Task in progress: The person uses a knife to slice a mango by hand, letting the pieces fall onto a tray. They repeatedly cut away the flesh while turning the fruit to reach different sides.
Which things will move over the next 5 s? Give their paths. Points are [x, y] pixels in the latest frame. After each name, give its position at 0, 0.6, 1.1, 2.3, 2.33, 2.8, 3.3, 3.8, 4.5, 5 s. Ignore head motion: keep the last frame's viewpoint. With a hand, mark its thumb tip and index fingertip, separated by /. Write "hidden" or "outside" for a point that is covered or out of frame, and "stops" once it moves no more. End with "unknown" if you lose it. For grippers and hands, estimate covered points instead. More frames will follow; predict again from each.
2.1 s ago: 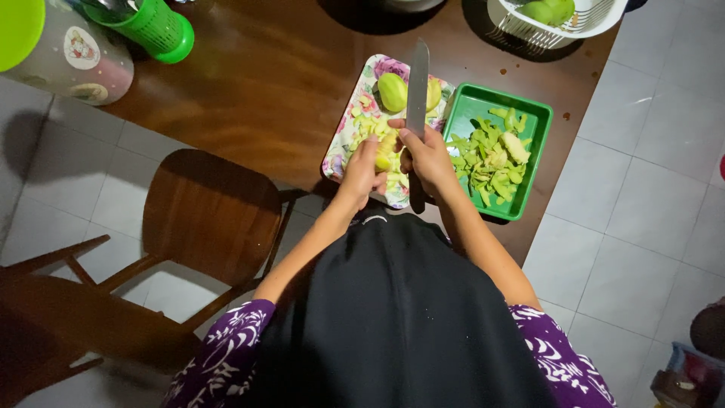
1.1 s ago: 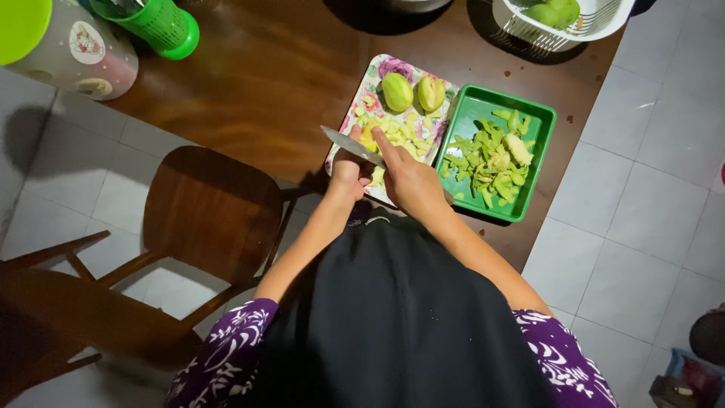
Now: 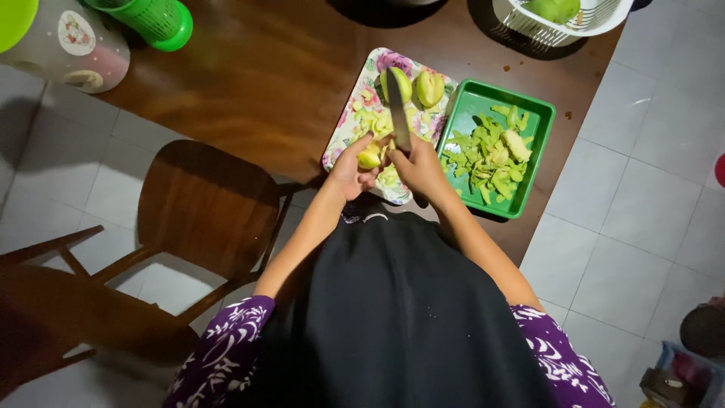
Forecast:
large kitchen knife: [402, 136] [406, 137] [415, 129] [380, 169] [382, 167] [377, 149] [402, 137] [446, 131] [414, 153] [398, 168]
peeled, partly cut mango: [370, 156] [373, 158] [379, 152] [373, 164] [375, 161] [374, 153] [358, 147] [360, 139] [386, 153] [390, 168]
left hand: [367, 137]/[377, 154] [367, 135]/[385, 148] [386, 172]/[394, 133] [382, 180]/[379, 146] [383, 181]/[383, 147] [386, 173]/[384, 143] [368, 166]/[355, 136] [361, 145]/[349, 125] [391, 170]/[393, 144] [402, 182]/[404, 178]
right hand: [388, 152]/[384, 142] [389, 153]/[382, 136] [410, 143]/[414, 117] [386, 185]/[370, 137] [387, 185]/[370, 136] [384, 166]/[376, 124] [398, 150]/[409, 133] [437, 148]/[450, 126] [421, 174]/[427, 133] [411, 186]/[414, 139]

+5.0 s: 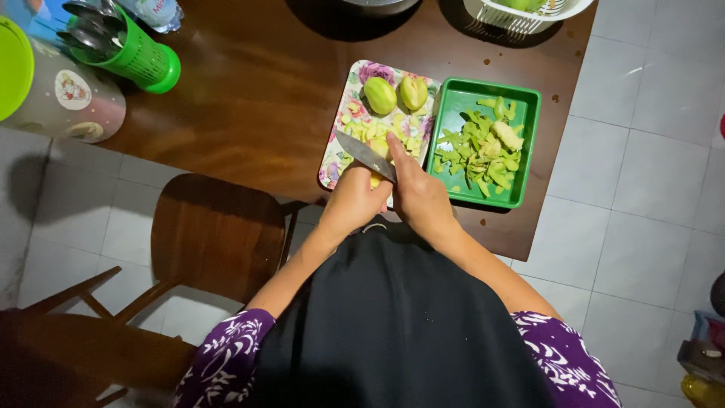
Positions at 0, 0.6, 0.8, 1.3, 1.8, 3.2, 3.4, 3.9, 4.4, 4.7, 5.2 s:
large kitchen knife: [383, 169] [383, 158] [383, 160] [382, 159] [383, 162] [379, 144] [381, 138] [385, 151] [356, 156] [352, 159] [368, 146]
peeled, partly cut mango: [375, 170] [375, 166] [376, 165] [354, 156] [349, 144] [346, 153] [348, 151] [351, 147] [338, 139] [338, 146] [348, 143]
left hand: [389, 181]/[391, 177] [387, 175]/[373, 188] [386, 171]/[372, 163] [368, 158]/[362, 148] [360, 149]/[356, 133] [330, 138]/[334, 140] [334, 136]/[338, 136] [332, 131]/[341, 133] [326, 133]/[326, 129] [324, 142]/[326, 140] [334, 136]/[340, 132]
right hand: [400, 184]/[393, 138] [395, 168]/[389, 141] [392, 175]/[388, 136] [400, 173]/[387, 128] [398, 178]/[387, 132] [380, 159]/[388, 148] [377, 150]/[389, 149] [384, 158]/[377, 126] [373, 173]/[361, 131] [367, 173]/[356, 141] [373, 166]/[373, 150]

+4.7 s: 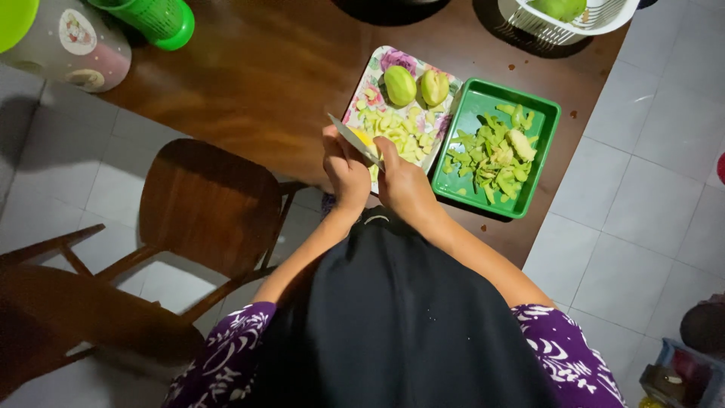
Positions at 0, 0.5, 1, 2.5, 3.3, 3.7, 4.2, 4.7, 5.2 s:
large kitchen knife: [372, 156] [389, 147] [401, 152] [389, 153] [407, 145] [414, 149] [396, 152] [389, 155] [390, 153]
peeled, partly cut mango: [360, 141] [370, 140] [349, 144] [379, 154] [385, 154] [382, 151] [371, 146] [378, 165] [381, 165]
left hand: [347, 134]/[349, 132] [357, 130]/[364, 127] [341, 122]/[349, 126] [381, 160]/[376, 141] [388, 165]/[381, 144] [368, 154]/[381, 140] [376, 156]/[375, 139] [391, 172]/[371, 174] [393, 166]/[391, 172]
right hand: [383, 173]/[379, 139] [391, 167]/[393, 151] [395, 169]/[399, 136] [401, 166]/[407, 120] [410, 160]/[408, 148] [406, 168]/[399, 149] [404, 166]/[402, 122] [400, 168]/[400, 135] [398, 164]/[403, 154]

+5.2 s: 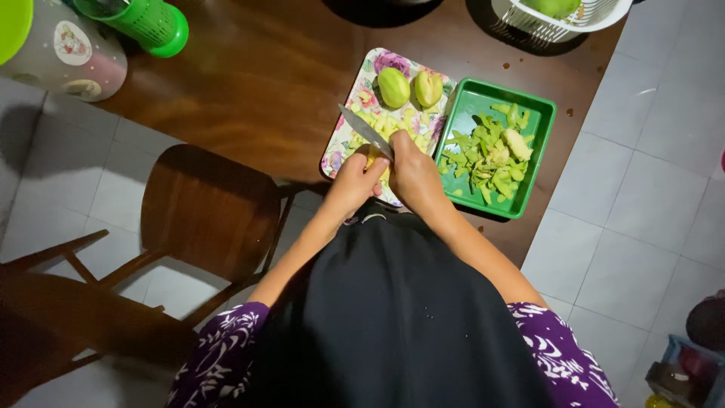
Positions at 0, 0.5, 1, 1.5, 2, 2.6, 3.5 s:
large kitchen knife: [384, 147] [394, 144] [406, 139] [388, 147] [383, 157] [388, 145] [398, 149]
peeled, partly cut mango: [375, 160] [389, 163] [369, 146] [368, 150] [369, 161] [380, 162] [365, 151]
left hand: [387, 160]/[386, 166] [395, 173]/[385, 163] [378, 152]/[377, 138] [375, 162]/[369, 138] [378, 169]/[375, 184] [387, 170]/[373, 169] [378, 158]/[374, 151]
right hand: [392, 158]/[397, 148] [390, 165]/[400, 149] [401, 155]/[401, 118] [398, 164]/[393, 119] [395, 163]/[388, 131] [392, 159]/[390, 141] [398, 163]/[391, 121]

